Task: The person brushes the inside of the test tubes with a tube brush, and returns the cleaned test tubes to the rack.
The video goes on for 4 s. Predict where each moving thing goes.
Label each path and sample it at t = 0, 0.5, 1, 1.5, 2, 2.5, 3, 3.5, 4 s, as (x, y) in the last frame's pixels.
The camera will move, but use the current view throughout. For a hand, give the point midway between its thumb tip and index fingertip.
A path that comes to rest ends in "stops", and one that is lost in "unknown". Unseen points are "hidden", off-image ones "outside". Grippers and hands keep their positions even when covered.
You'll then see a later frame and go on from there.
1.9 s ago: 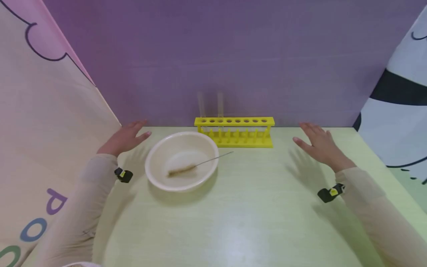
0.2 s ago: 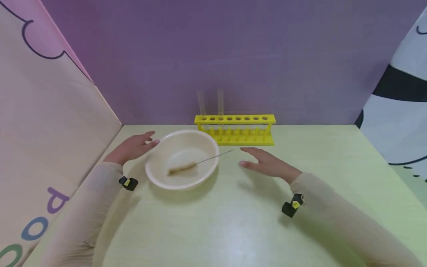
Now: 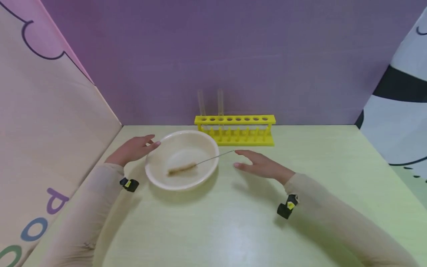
white plastic basin: (182, 160) (182, 160) (182, 160) (182, 161) (182, 160) (182, 161) (184, 160) (192, 161) (203, 162)
wire-handled tube brush: (199, 163) (199, 163) (199, 163) (199, 163) (199, 163) (199, 163) (201, 163) (209, 165) (220, 164)
left hand: (159, 139) (161, 143) (158, 146) (157, 148) (157, 148) (156, 148) (157, 149) (164, 150) (173, 152)
right hand: (236, 157) (225, 160) (218, 162) (217, 162) (216, 162) (216, 161) (218, 162) (227, 162) (239, 162)

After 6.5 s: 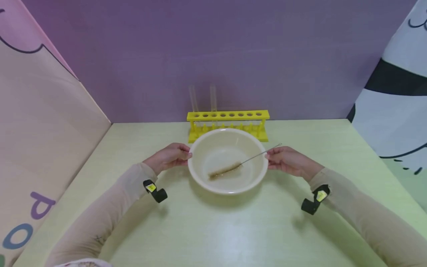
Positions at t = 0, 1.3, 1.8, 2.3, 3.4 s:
left hand: (193, 154) (193, 155) (192, 150) (185, 137) (190, 111)
right hand: (265, 157) (272, 153) (278, 146) (277, 143) (271, 151)

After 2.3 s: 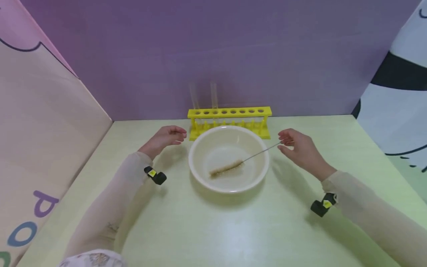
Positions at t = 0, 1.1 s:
left hand: (186, 135) (191, 108)
right hand: (280, 141) (273, 149)

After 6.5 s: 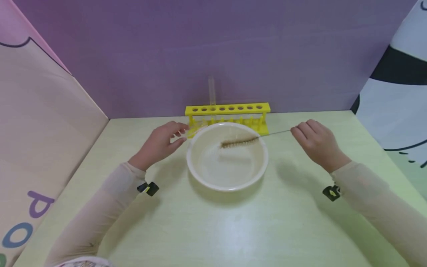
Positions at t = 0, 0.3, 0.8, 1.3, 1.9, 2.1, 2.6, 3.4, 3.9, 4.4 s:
clear glass test tube: (185, 133) (187, 138) (185, 144) stops
left hand: (188, 134) (189, 140) (192, 145) (193, 144) (195, 145) stops

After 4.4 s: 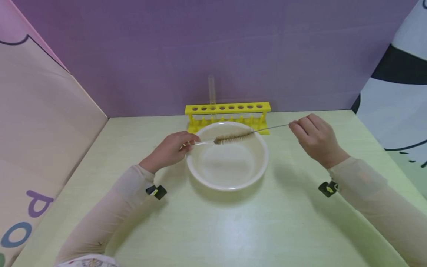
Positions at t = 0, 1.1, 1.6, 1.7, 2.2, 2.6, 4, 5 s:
wire-handled tube brush: (255, 131) (248, 136) (245, 137) (245, 137) (242, 138) (241, 138) (235, 139) (232, 140)
left hand: (197, 145) (200, 146) (201, 146) (202, 146) (201, 145) (202, 146) (204, 147) (207, 144)
right hand: (294, 122) (285, 128) (282, 129) (282, 129) (279, 131) (279, 132) (273, 134) (273, 136)

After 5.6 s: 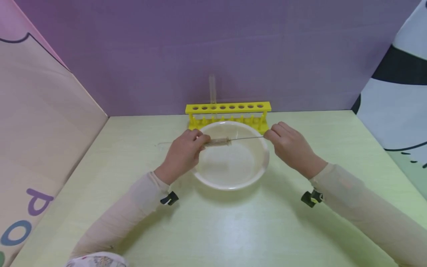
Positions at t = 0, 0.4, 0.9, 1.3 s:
right hand: (273, 136) (270, 138) (265, 140) (264, 143)

